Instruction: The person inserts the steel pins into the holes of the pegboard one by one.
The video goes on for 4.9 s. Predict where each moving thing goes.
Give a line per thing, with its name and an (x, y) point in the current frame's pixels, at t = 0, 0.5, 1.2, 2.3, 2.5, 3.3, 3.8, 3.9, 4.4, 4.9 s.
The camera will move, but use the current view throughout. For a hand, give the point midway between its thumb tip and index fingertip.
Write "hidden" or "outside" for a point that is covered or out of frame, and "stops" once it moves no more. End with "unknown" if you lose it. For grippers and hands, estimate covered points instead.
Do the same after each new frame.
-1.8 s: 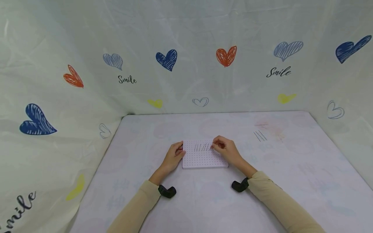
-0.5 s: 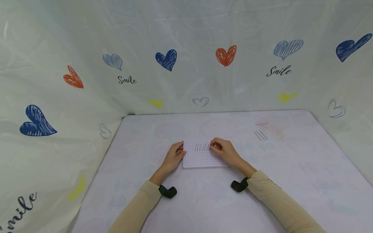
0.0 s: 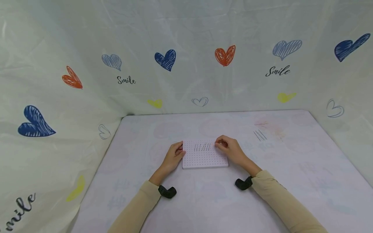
right hand: (214, 145) (226, 139) (241, 135) (255, 133) (256, 133) (257, 135) stops

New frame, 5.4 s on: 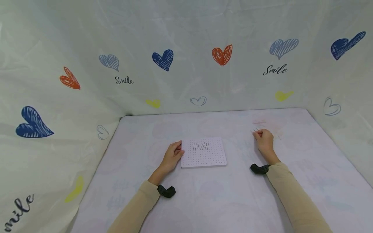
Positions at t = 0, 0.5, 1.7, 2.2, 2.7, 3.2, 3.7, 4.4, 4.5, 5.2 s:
thin steel pin: (253, 133) (256, 131) (258, 132) (256, 133) (251, 135) (242, 136) (235, 138) (224, 139) (222, 141) (215, 145)
right hand: (255, 134) (258, 131) (262, 131) (260, 131) (253, 132) (244, 132) (237, 134) (226, 136) (224, 137) (216, 143)

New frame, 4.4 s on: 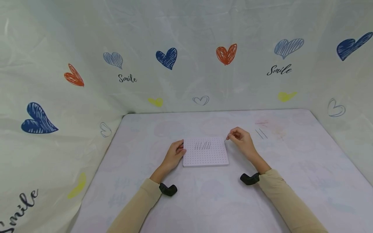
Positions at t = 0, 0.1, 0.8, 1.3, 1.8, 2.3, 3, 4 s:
thin steel pin: (227, 139) (225, 140) (217, 144) (214, 145) stops
right hand: (228, 136) (227, 137) (218, 142) (214, 144) (213, 144) (212, 146) (215, 145) (238, 134)

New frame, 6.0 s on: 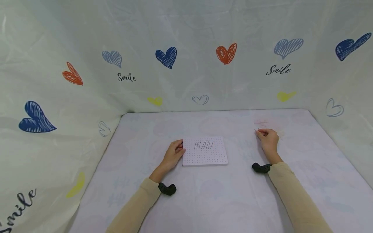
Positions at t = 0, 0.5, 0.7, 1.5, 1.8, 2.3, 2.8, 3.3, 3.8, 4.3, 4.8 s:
thin steel pin: (256, 131) (256, 131) (256, 131) (256, 132) (256, 132) (256, 132) (255, 132) (255, 130) (253, 129) (252, 132) (246, 136)
right hand: (258, 132) (259, 133) (259, 133) (258, 133) (258, 134) (258, 133) (257, 132) (257, 131) (255, 130) (252, 131) (248, 133)

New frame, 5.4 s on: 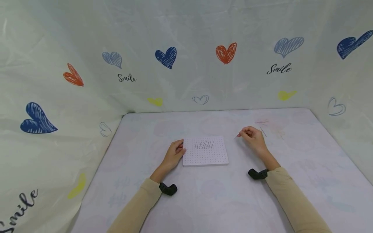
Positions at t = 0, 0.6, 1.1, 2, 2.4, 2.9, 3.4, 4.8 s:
thin steel pin: (237, 137) (228, 138) (220, 143) (217, 144) stops
right hand: (240, 134) (230, 136) (223, 141) (217, 143) (216, 144) (215, 144) (215, 144) (244, 132)

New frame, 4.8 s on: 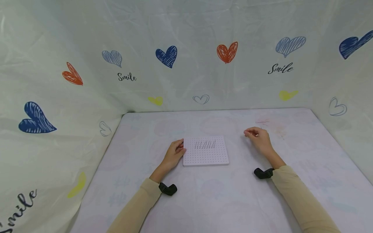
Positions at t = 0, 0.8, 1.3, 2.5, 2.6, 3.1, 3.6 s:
right hand: (245, 132) (264, 129) (266, 129) (265, 133) stops

